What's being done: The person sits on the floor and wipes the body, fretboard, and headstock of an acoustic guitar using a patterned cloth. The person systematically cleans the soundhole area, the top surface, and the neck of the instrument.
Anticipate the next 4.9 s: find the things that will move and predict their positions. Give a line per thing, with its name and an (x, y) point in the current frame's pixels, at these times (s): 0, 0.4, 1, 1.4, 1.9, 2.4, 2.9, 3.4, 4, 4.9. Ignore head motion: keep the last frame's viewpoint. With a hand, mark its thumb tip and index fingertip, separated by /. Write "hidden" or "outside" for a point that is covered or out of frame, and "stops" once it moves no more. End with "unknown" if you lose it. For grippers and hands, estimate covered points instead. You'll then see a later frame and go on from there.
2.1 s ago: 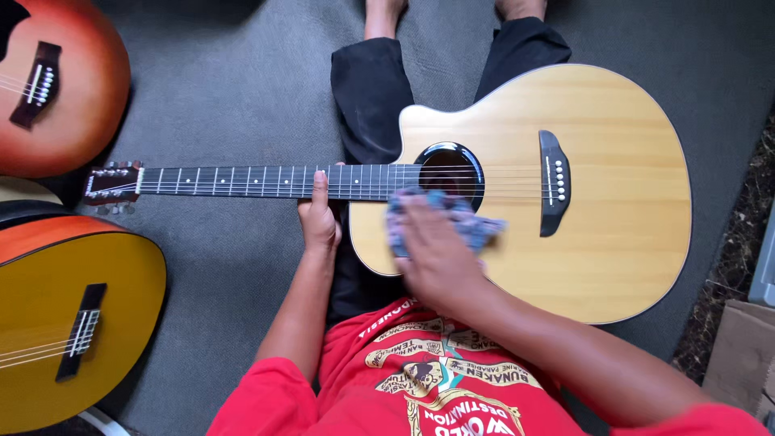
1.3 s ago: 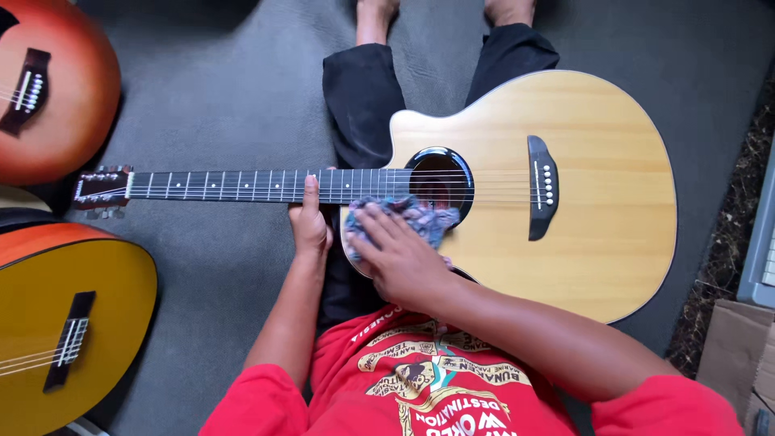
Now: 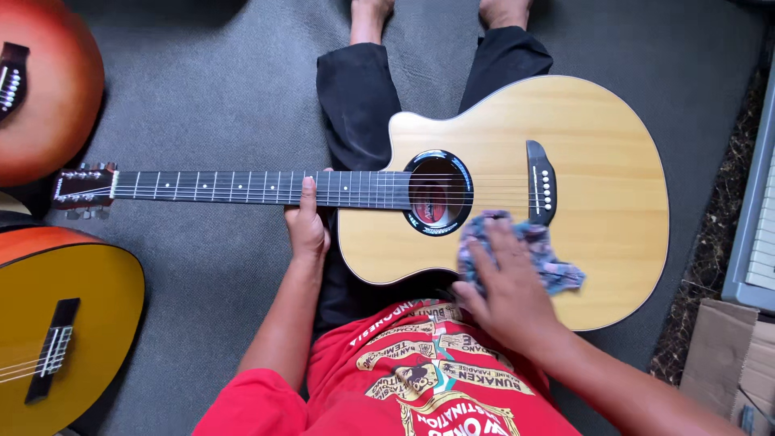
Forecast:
natural wood cutaway acoustic guitar: (487, 188) (492, 188) (489, 186) (491, 185) (489, 186) (468, 202) (472, 205) stops
blue and purple patterned cloth: (518, 253) (386, 227) (440, 235) (512, 249) (447, 232) (535, 297) (494, 284) (549, 296) (433, 258) (375, 241)
left hand: (310, 181)/(314, 175) (313, 175)/(320, 169) (312, 180)/(317, 173) (310, 176)/(316, 171) (312, 165)/(323, 179) (283, 174)/(290, 176) (289, 170)/(300, 176) (282, 179)/(296, 177) (303, 193)/(298, 191) (289, 192)/(294, 187)
right hand: (454, 285)/(468, 243) (342, 283)/(339, 237) (379, 283)/(385, 235) (447, 278)/(462, 231) (379, 270)/(394, 215) (492, 335)/(487, 283) (442, 325)/(441, 275) (508, 323)/(507, 274) (391, 310)/(379, 263) (354, 307)/(335, 264)

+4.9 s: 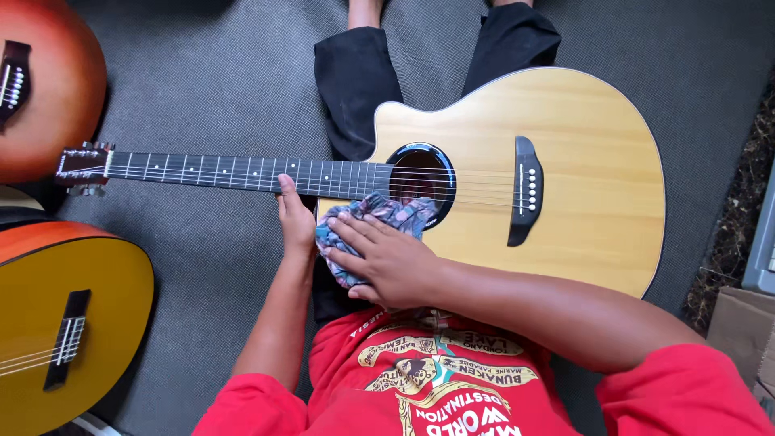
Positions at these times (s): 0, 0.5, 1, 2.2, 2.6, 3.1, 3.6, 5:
blue and purple patterned cloth: (369, 228) (461, 248) (371, 230) (479, 248) (463, 238) (417, 227) (483, 252) (360, 225)
left hand: (283, 182)/(289, 178) (287, 184)/(295, 179) (271, 189)/(281, 179) (257, 204)/(262, 202) (266, 195)/(259, 197) (273, 195)/(293, 194) (247, 193)/(275, 162) (248, 175)/(258, 156)
right hand: (350, 295)/(330, 252) (428, 310)/(416, 257) (353, 297)/(332, 252) (448, 301)/(454, 242) (435, 289)/(433, 234) (389, 287)/(379, 236) (457, 303)/(448, 248) (334, 290)/(316, 239)

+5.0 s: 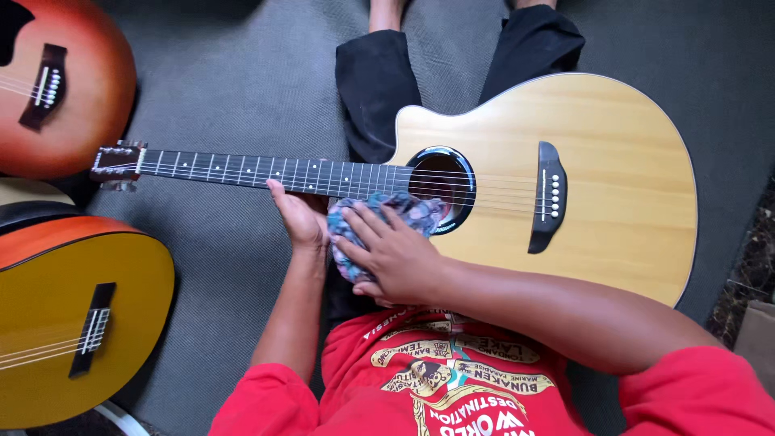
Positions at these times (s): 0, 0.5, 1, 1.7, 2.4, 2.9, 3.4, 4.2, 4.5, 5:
blue and purple patterned cloth: (381, 226) (437, 241) (424, 246) (385, 226) (371, 227) (488, 266) (419, 231) (450, 244) (502, 270) (368, 239)
left hand: (273, 174)/(282, 155) (278, 178)/(285, 154) (269, 181)/(282, 154) (276, 172)/(277, 153) (272, 177)/(281, 156) (280, 171)/(275, 163) (279, 165)/(274, 156) (272, 165)/(266, 160) (277, 174)/(279, 161) (269, 172)/(273, 164)
right hand: (354, 290)/(337, 239) (425, 301)/(404, 258) (425, 294)/(396, 257) (372, 271)/(343, 236) (354, 275)/(333, 240) (484, 315)/(462, 265) (412, 286)/(385, 247) (447, 288)/(420, 247) (496, 308)/(485, 263) (347, 285)/(333, 241)

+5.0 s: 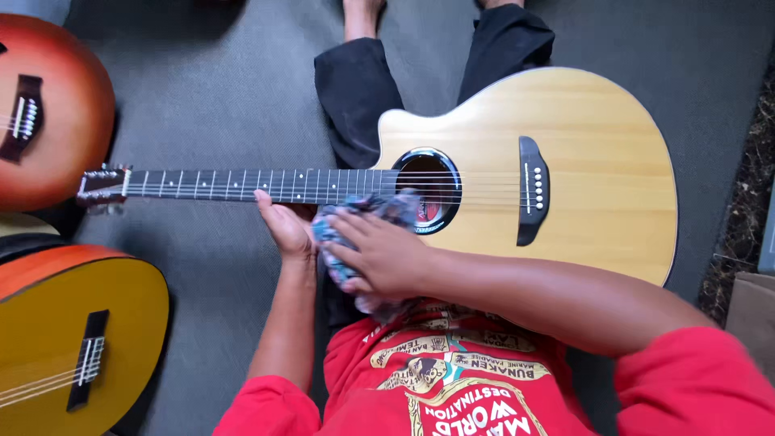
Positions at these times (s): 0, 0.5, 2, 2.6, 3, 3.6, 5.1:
natural wood cutaway acoustic guitar: (476, 187) (479, 187) (478, 183) (469, 188) (461, 188) (450, 200) (447, 204)
blue and purple patterned cloth: (362, 240) (408, 234) (497, 247) (512, 264) (431, 229) (564, 293) (577, 275)
left hand: (258, 180)/(262, 171) (264, 184)/(265, 177) (256, 174)/(264, 161) (267, 178)/(271, 164) (249, 185)/(268, 158) (241, 200)/(253, 187) (285, 164)/(279, 180)
right hand: (344, 287)/(327, 244) (392, 302)/(376, 257) (457, 310)/(457, 251) (474, 317)/(469, 267) (396, 287)/(384, 235) (530, 347)/(521, 287) (554, 319)/(529, 276)

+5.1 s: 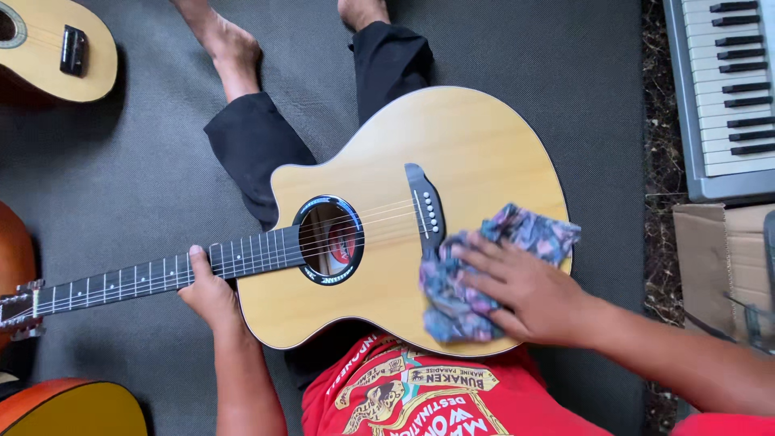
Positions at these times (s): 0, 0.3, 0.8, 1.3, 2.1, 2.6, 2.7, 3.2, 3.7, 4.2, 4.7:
blue and purple patterned cloth: (494, 266) (486, 182) (496, 240) (452, 121) (488, 161) (522, 255) (525, 307) (479, 133) (514, 286) (514, 202) (515, 212)
left hand: (201, 236)/(202, 252) (206, 241)/(210, 257) (206, 244)/(205, 253) (200, 255)/(197, 265) (203, 242)/(201, 257) (206, 245)/(207, 255) (204, 251)/(200, 260) (212, 242)/(215, 259) (210, 239)/(210, 253) (211, 241)/(210, 258) (207, 244)/(209, 258)
right hand: (485, 314)/(455, 279) (480, 202)/(448, 173) (473, 283)/(456, 229) (437, 139)/(430, 100) (467, 190)/(452, 148) (495, 296)/(479, 243) (505, 350)/(481, 296) (482, 145)/(474, 105) (493, 319)/(476, 271) (505, 220)/(509, 173) (499, 232)/(498, 180)

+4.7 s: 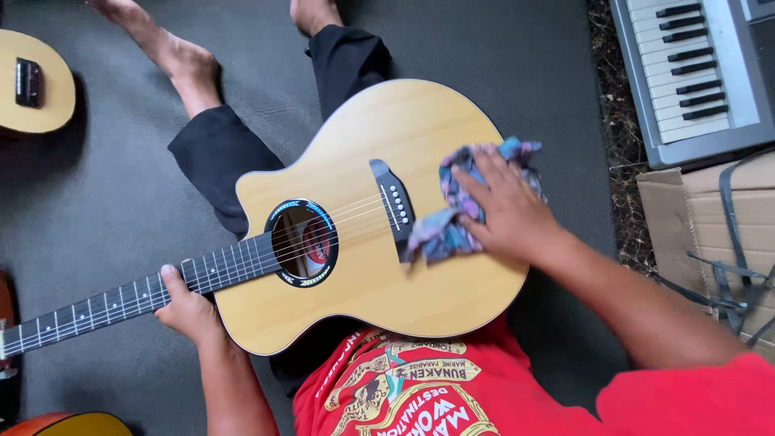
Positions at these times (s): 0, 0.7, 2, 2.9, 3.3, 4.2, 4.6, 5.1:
blue and purple patterned cloth: (473, 200) (484, 275) (473, 251) (481, 281) (445, 151) (418, 122) (449, 178) (436, 149)
right hand: (460, 221)/(454, 170) (477, 307)/(446, 271) (454, 282)/(432, 235) (470, 320)/(442, 272) (428, 181)/(410, 143) (407, 138)/(391, 103) (434, 213)/(412, 171) (418, 178)/(403, 139)

